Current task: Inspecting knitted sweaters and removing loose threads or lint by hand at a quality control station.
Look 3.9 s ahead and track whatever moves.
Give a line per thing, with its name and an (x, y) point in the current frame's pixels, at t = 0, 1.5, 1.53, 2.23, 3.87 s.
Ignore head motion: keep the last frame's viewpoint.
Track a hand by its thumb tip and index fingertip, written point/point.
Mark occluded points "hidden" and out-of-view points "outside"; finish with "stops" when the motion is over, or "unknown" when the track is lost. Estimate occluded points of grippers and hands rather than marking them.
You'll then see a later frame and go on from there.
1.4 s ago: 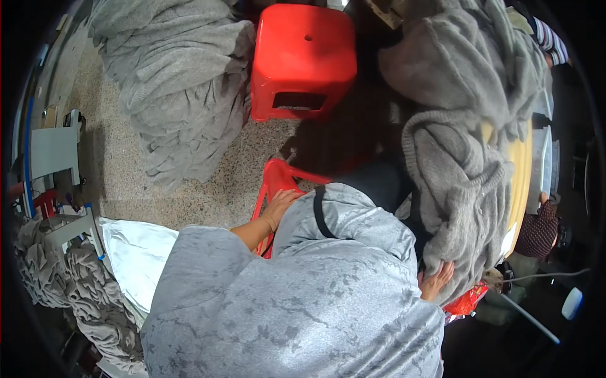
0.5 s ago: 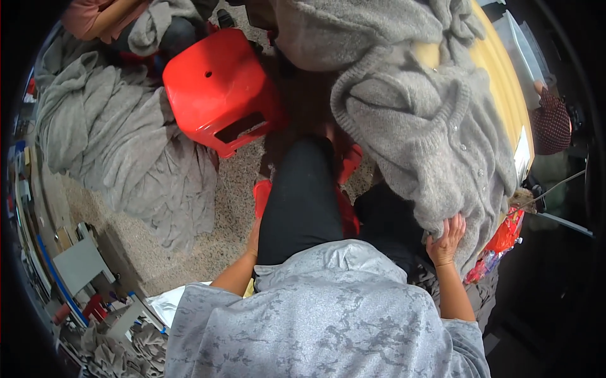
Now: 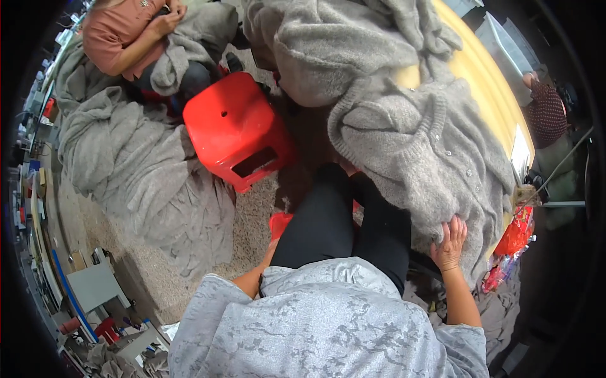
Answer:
grey knitted button cardigan: (443, 163) (450, 170) (448, 170) (452, 174) (444, 161)
left hand: (285, 248)/(287, 237) (411, 147)/(401, 132) (412, 149)/(403, 132) (408, 161)/(409, 156) (414, 153)/(419, 142)
right hand: (436, 244)/(445, 222) (439, 241)/(451, 224) (445, 240)/(458, 225) (417, 171)/(421, 159) (420, 140)/(420, 148)

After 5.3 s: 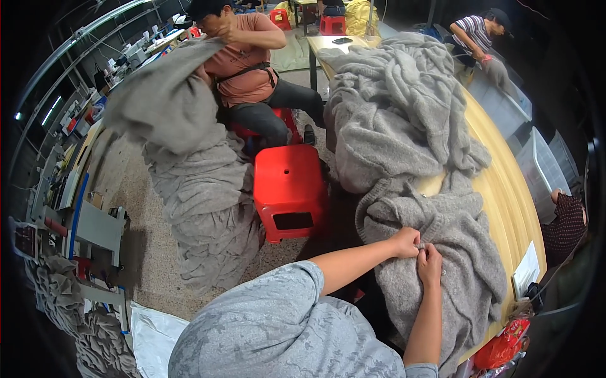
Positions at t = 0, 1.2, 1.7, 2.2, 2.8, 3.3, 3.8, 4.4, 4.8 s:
grey knitted button cardigan: (439, 257) (442, 250) (441, 254) (442, 277) (443, 279) (440, 279) (440, 279) (442, 282) (439, 276)
left hand: (416, 250)/(414, 244) (420, 247)/(422, 242) (421, 238)/(421, 236) (413, 240)/(423, 232) (416, 262)/(416, 262) (414, 270)/(412, 272) (406, 280)/(408, 275) (413, 268)/(419, 264) (420, 262)/(419, 260)
right hand: (423, 249)/(423, 250) (424, 246)/(425, 242) (422, 252)/(428, 242) (419, 277)/(427, 276) (416, 270)/(422, 268) (416, 279)/(420, 277) (425, 270)/(425, 266) (421, 265)/(421, 269) (423, 265)/(423, 264)

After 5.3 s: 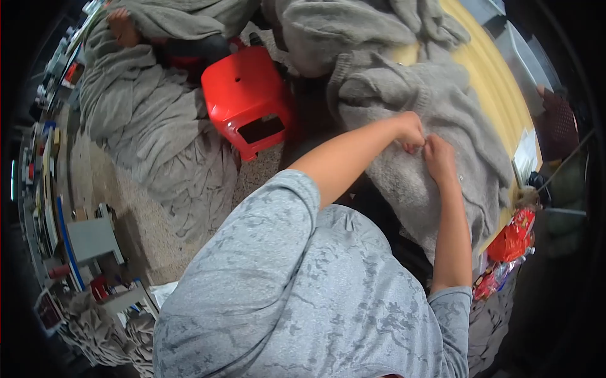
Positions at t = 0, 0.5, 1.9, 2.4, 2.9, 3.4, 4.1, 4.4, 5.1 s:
left hand: (423, 146)/(418, 147) (428, 147)/(423, 152) (437, 157)/(435, 159) (448, 151)/(441, 156) (440, 148)/(435, 156) (434, 154)/(428, 154) (416, 144)/(415, 147) (412, 144)/(411, 146) (413, 140)/(408, 145)
right hand: (427, 142)/(429, 143) (433, 148)/(435, 147) (442, 151)/(440, 154) (448, 150)/(446, 152) (445, 150)/(443, 151) (439, 156)/(438, 157) (422, 154)/(424, 153) (416, 153)/(420, 155) (416, 143)/(417, 146)

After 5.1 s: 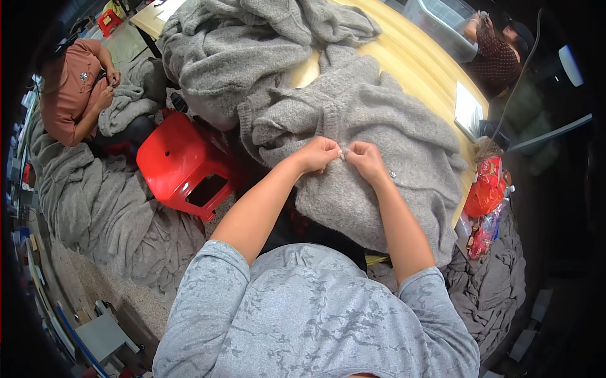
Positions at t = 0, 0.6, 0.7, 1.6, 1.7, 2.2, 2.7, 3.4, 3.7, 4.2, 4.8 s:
grey knitted button cardigan: (367, 151) (364, 154) (364, 155) (365, 156) (366, 156) (365, 155) (361, 151) (361, 150) (361, 149) (370, 149) (356, 159)
left hand: (341, 153)/(337, 160) (346, 156)/(346, 159) (348, 157)/(349, 160) (350, 157)/(342, 155) (348, 158)/(341, 155) (346, 150)/(344, 154) (349, 160)/(343, 156) (366, 147)/(359, 151) (366, 157)/(366, 158) (359, 150)/(358, 145) (360, 163)/(364, 158)
right hand: (345, 155)/(347, 157) (352, 152)/(352, 153) (353, 151)/(352, 153) (349, 144)/(347, 150) (346, 146)/(345, 152) (347, 155)/(346, 153) (348, 150)/(348, 156) (372, 153)/(372, 148) (372, 156)/(372, 149) (402, 174)/(410, 178) (385, 179)/(386, 174)

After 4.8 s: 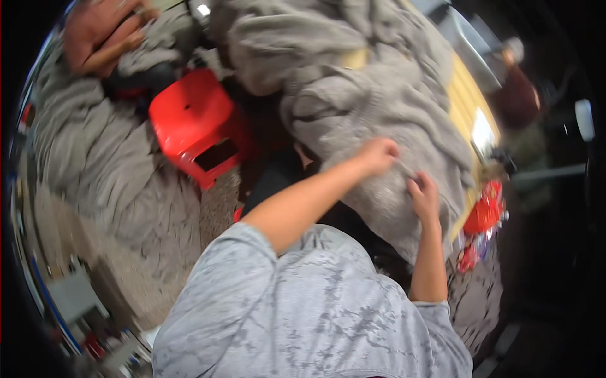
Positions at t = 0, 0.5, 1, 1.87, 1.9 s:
grey knitted button cardigan: (390, 156) (401, 168) (402, 170) (394, 157) (394, 156)
left hand: (393, 160)/(397, 157) (378, 158)/(384, 153) (379, 164)/(382, 161) (407, 181)/(405, 175) (408, 181)/(405, 174)
right hand: (412, 181)/(414, 176) (411, 179)/(413, 176) (385, 171)/(389, 166) (412, 179)/(413, 173) (413, 179)/(415, 173)

